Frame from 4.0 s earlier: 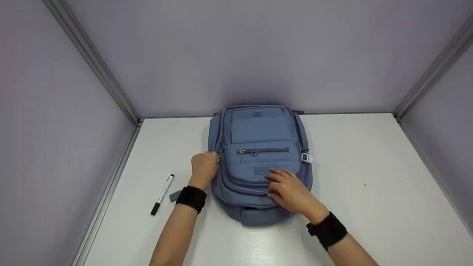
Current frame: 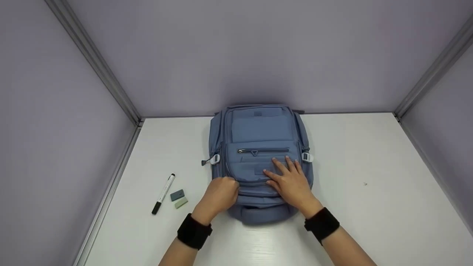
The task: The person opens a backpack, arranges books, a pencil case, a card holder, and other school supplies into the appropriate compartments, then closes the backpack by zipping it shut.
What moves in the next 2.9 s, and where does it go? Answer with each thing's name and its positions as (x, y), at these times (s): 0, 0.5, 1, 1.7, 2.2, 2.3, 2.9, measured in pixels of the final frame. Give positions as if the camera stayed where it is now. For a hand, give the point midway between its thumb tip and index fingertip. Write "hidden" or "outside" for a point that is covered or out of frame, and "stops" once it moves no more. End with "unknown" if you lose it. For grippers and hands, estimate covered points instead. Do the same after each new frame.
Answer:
left hand: (235, 188) (252, 189) (256, 184) (255, 183) (245, 177) stops
right hand: (266, 175) (265, 175) (261, 178) (257, 183) (261, 185) (263, 186) (276, 187)

